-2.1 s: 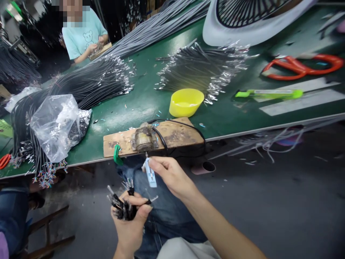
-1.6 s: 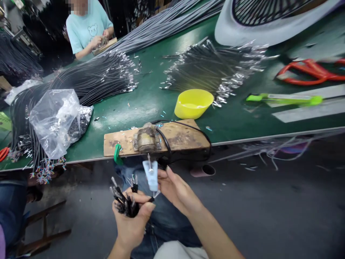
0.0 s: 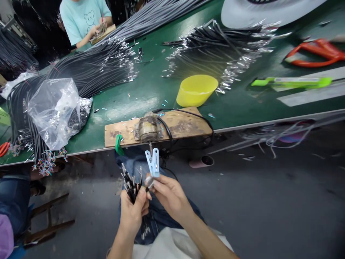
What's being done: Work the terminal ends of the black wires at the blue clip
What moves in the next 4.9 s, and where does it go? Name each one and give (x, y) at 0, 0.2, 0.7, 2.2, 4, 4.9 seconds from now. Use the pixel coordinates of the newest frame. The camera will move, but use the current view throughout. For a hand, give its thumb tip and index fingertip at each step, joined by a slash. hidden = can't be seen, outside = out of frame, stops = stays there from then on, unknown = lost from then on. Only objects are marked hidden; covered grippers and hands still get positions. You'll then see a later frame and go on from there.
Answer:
left hand: (143, 187)/(147, 197) (145, 187)/(148, 198) (142, 182)/(145, 192) (144, 187)/(146, 194) (150, 190)/(153, 186) (145, 188)/(147, 198)
right hand: (150, 183)/(142, 183) (148, 182)/(147, 187) (155, 183)/(153, 185) (163, 161)/(154, 171) (161, 174)/(162, 179) (154, 184)/(145, 182)

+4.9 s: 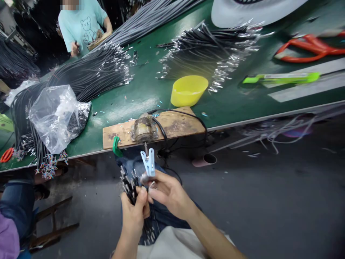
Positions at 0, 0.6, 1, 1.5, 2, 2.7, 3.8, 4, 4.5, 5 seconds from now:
bundle of black wires: (133, 195) (130, 194) (128, 192) (127, 187) (128, 194) (131, 195) (131, 195) (130, 198) (130, 194) (129, 194)
left hand: (142, 188)/(145, 198) (142, 185)/(146, 195) (149, 189)/(149, 195) (149, 183)/(150, 185) (146, 188)/(149, 191) (144, 186)/(143, 195) (143, 187)/(150, 202) (141, 188)/(148, 197) (141, 185)/(148, 198) (149, 189)/(150, 191)
right hand: (149, 184)/(141, 182) (151, 181)/(150, 184) (148, 174)/(149, 180) (147, 145)/(140, 160) (157, 160)/(155, 170) (148, 179)/(145, 189) (146, 179)/(148, 186) (148, 182)/(154, 195) (149, 182)/(149, 194) (149, 178)/(152, 186)

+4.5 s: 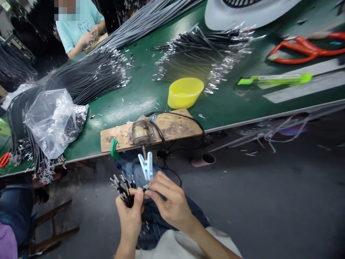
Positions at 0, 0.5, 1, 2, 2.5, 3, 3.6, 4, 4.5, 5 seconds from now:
bundle of black wires: (128, 199) (127, 199) (125, 197) (124, 201) (128, 204) (131, 199) (132, 200) (131, 199) (131, 199) (124, 206)
left hand: (139, 189)/(147, 202) (148, 193)/(149, 195) (146, 189)/(148, 192) (127, 192)/(140, 193) (143, 198)/(140, 197) (139, 189)/(141, 202) (148, 193)/(152, 202) (144, 193)/(149, 202) (141, 191)/(145, 200) (148, 201)/(147, 201)
right hand: (147, 187)/(148, 199) (147, 183)/(151, 190) (147, 150)/(136, 162) (139, 221)/(137, 221) (141, 187)/(140, 197) (146, 183)/(141, 186) (151, 187)/(151, 196) (155, 179)/(151, 172) (150, 190)/(148, 188) (152, 154)/(141, 168)

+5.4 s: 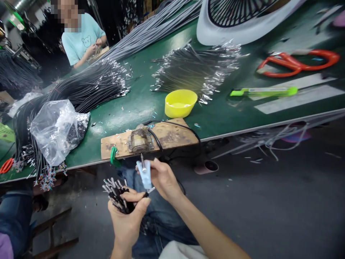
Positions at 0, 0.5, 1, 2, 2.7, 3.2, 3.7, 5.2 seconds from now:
bundle of black wires: (125, 204) (131, 211) (133, 214) (130, 213) (127, 204) (129, 214) (134, 220) (122, 214)
left hand: (146, 197)/(146, 197) (145, 203)/(148, 197) (144, 203)/(147, 212) (150, 208)/(151, 212) (147, 197)/(147, 199) (148, 208)/(149, 204) (142, 209)/(150, 218) (143, 207)/(144, 207)
right hand: (150, 158)/(143, 173) (153, 192)/(153, 197) (146, 193)/(147, 208) (154, 199)/(153, 208) (146, 160)/(136, 173) (161, 181)/(163, 193) (145, 200)/(151, 213) (144, 160)/(149, 175)

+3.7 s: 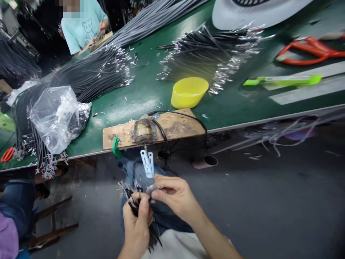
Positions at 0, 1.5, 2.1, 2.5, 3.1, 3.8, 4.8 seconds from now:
bundle of black wires: (135, 206) (124, 201) (127, 195) (135, 203) (135, 201) (132, 200) (128, 192)
left hand: (143, 196)/(150, 205) (144, 194)/(145, 194) (148, 191)/(149, 191) (152, 197)/(158, 194) (145, 192)/(149, 202) (150, 194)/(151, 200) (150, 188)/(148, 191)
right hand: (147, 188)/(152, 200) (148, 148)/(152, 164) (160, 146)/(150, 163) (153, 185)/(150, 186) (149, 181)/(145, 188) (152, 189)/(152, 194) (160, 148)/(146, 163)

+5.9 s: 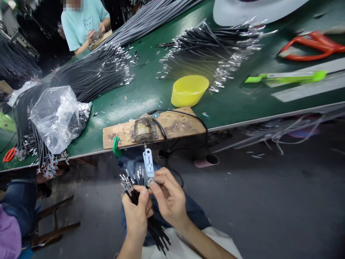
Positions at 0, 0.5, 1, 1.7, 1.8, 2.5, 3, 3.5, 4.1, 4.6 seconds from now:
bundle of black wires: (136, 197) (137, 200) (133, 198) (129, 191) (129, 194) (138, 203) (137, 201) (138, 202) (128, 199) (125, 197)
left hand: (144, 187)/(149, 196) (147, 191)/(148, 199) (152, 193)/(151, 196) (149, 186)/(147, 188) (149, 190)/(147, 191) (151, 197)/(155, 204) (146, 191)/(154, 210) (151, 194)/(161, 208) (150, 196)/(151, 198) (143, 194)/(145, 197)
right hand: (152, 181)/(150, 189) (151, 181)/(155, 192) (149, 185)/(154, 188) (151, 144)/(149, 162) (158, 143)/(151, 161) (152, 184)/(152, 197) (154, 181)/(149, 187) (156, 185)/(153, 192) (155, 156)/(150, 167) (153, 154)/(141, 168)

